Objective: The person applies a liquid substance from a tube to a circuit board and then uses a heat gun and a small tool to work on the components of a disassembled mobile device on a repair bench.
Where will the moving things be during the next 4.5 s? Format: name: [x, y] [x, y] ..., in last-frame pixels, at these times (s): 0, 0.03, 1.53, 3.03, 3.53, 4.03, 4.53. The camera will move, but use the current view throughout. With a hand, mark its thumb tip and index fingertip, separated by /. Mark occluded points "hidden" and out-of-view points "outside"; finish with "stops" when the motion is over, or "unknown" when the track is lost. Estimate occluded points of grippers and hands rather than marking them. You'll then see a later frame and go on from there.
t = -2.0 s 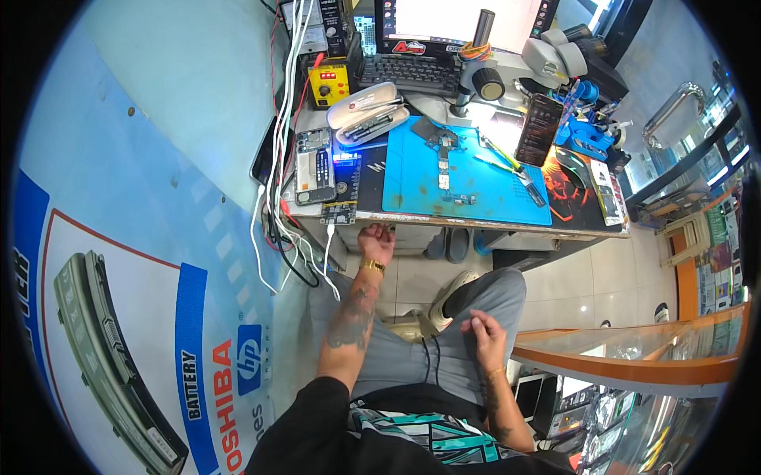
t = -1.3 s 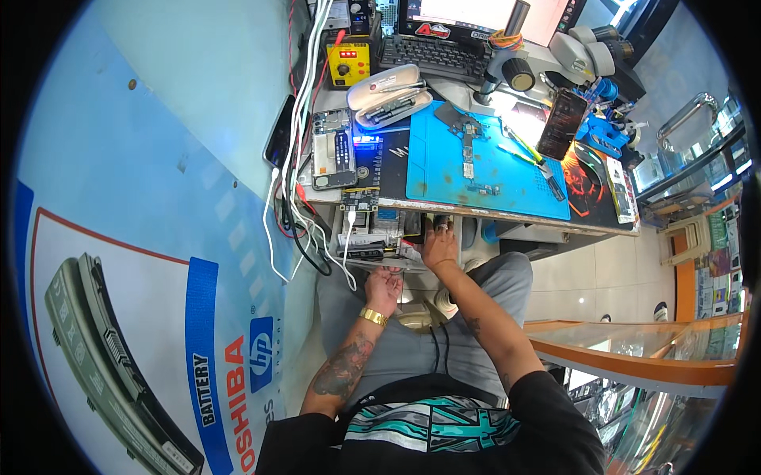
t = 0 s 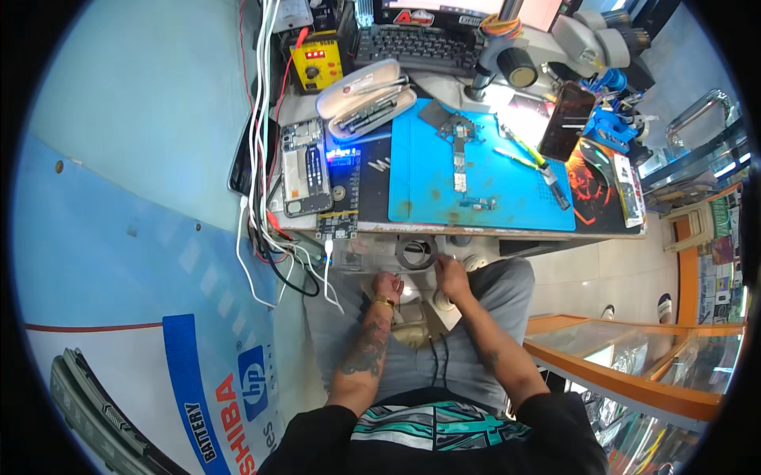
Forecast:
white metal circuit board holder: hidden hidden [420, 258] [410, 237] [414, 214] [448, 197] [454, 203]
small teal circuit board: [478, 203] [478, 203] [478, 203] [471, 199] [466, 204] [483, 211] [488, 217]
left hand: [391, 275]/[388, 271] [391, 278]/[388, 275] [387, 282]/[388, 280] [390, 253]/[395, 242] [397, 224]/[403, 213] [431, 206]/[432, 193] [444, 200]/[436, 175]
right hand: [438, 267]/[435, 259] [434, 263]/[432, 255] [431, 264]/[437, 265] [485, 210]/[480, 199] [484, 211]/[479, 204] [501, 224]/[499, 212] [506, 228]/[504, 217]

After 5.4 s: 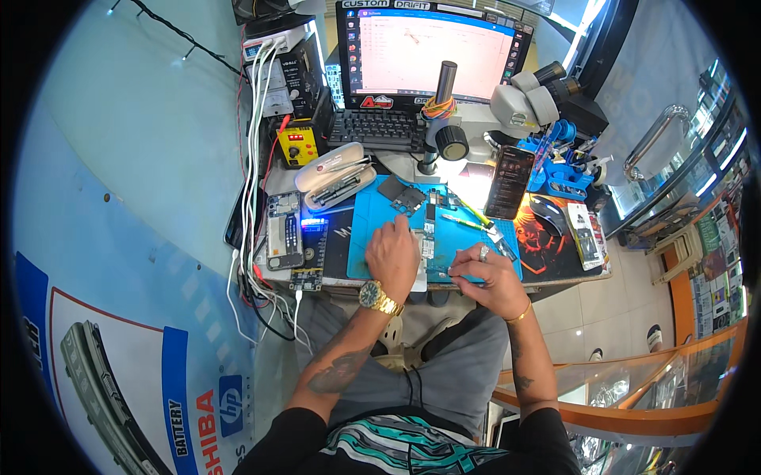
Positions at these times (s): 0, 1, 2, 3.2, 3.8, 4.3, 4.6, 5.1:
white metal circuit board holder: [419, 267] [404, 245] [409, 252] stops
small teal circuit board: [440, 274] [444, 282] [444, 275] [405, 273] stops
left hand: [411, 239]/[404, 228] [422, 280]/[402, 249] [388, 270]/[414, 266] [399, 289]/[398, 277] [395, 288]/[392, 268] [400, 292]/[398, 268] [398, 289]/[398, 271] [398, 287]/[397, 277]
right hand: [457, 282]/[454, 273] [465, 294]/[464, 284] [465, 287]/[463, 278] [426, 285]/[423, 277] [423, 285]/[419, 278] [423, 288]/[418, 279] [423, 285]/[417, 276] [413, 290]/[413, 278]

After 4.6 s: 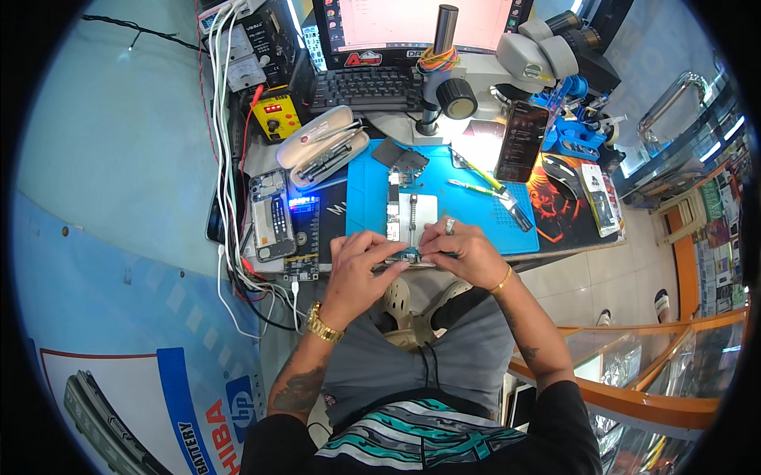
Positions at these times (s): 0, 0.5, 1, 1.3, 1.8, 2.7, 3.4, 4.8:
left hand: [403, 268]/[402, 248] [403, 266]/[402, 255] [403, 266]/[398, 252] [403, 268]/[396, 250] [392, 224]/[378, 197] [391, 220]/[384, 197] stops
right hand: [431, 261]/[424, 251] [420, 267]/[419, 255] [423, 265]/[420, 247] [423, 267]/[419, 245] [423, 268]/[419, 243] [429, 271]/[425, 245] [435, 257]/[432, 246] [423, 206]/[418, 197]

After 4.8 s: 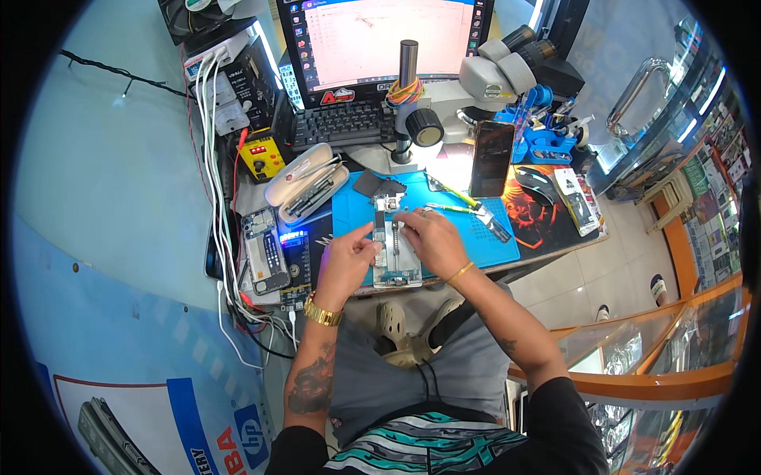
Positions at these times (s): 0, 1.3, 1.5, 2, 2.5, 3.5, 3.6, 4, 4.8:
left hand: [379, 247]/[371, 226] [370, 248]/[366, 226] [369, 247]/[364, 225] [375, 246]/[368, 226] [382, 245]/[374, 227] [376, 242]/[372, 225] [373, 241]/[373, 226] [365, 238]/[370, 227] [358, 234]/[361, 226]
right hand: [405, 231]/[400, 222] [399, 249]/[393, 243] [398, 253]/[393, 245] [398, 257]/[398, 251] [400, 247]/[410, 247] [404, 203]/[407, 199] [398, 205]/[398, 195] [386, 198]/[388, 194] [384, 195]/[387, 191]

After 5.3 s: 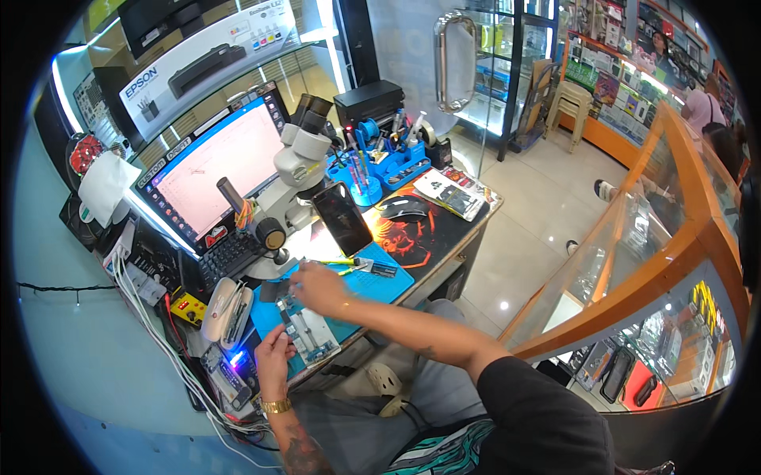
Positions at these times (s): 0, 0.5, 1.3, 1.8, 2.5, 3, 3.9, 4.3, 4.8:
small white clip: hidden hidden [251, 326] [278, 323] [288, 321] stops
left hand: [284, 334]/[285, 326] [287, 335]/[291, 327] [306, 328]/[300, 321] [308, 327]/[302, 322] [307, 328]/[301, 326] [307, 329]/[295, 335] stops
right hand: [296, 283]/[298, 277] [378, 164]/[379, 147] [270, 329]/[267, 316] [278, 324]/[274, 312] [282, 318]/[279, 315] [285, 317]/[284, 315] [286, 313]/[284, 308] [283, 323]/[280, 321] [292, 318]/[288, 310]

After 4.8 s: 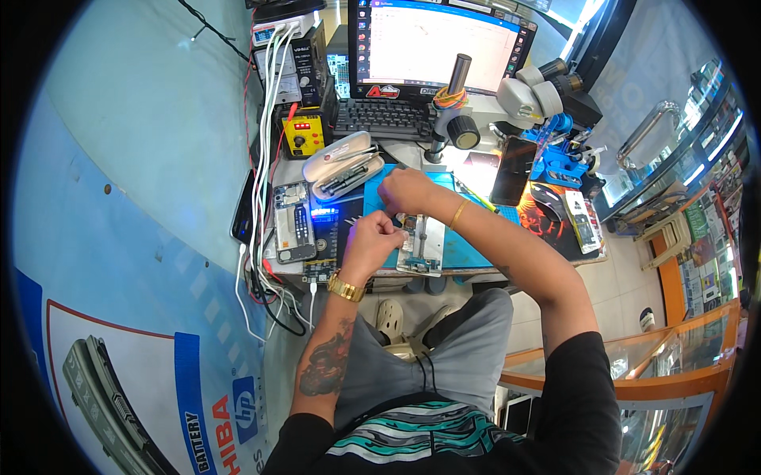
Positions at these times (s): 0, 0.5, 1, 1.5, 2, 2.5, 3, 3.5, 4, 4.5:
left hand: [403, 235]/[389, 235] [401, 227]/[391, 226] [397, 280]/[388, 254] [397, 277]/[392, 257] [405, 283]/[403, 255] [432, 277]/[399, 229] [419, 265]/[383, 222] [384, 259]/[370, 233] [369, 257]/[365, 234] [365, 257]/[366, 236]
right hand: [392, 214]/[393, 205] [389, 206]/[386, 186] [443, 289]/[449, 269] [442, 279]/[446, 264] [435, 286]/[437, 257] [436, 287]/[440, 248] [510, 224]/[517, 209] [520, 174]/[528, 158] [517, 173]/[528, 158] [498, 199]/[524, 162]

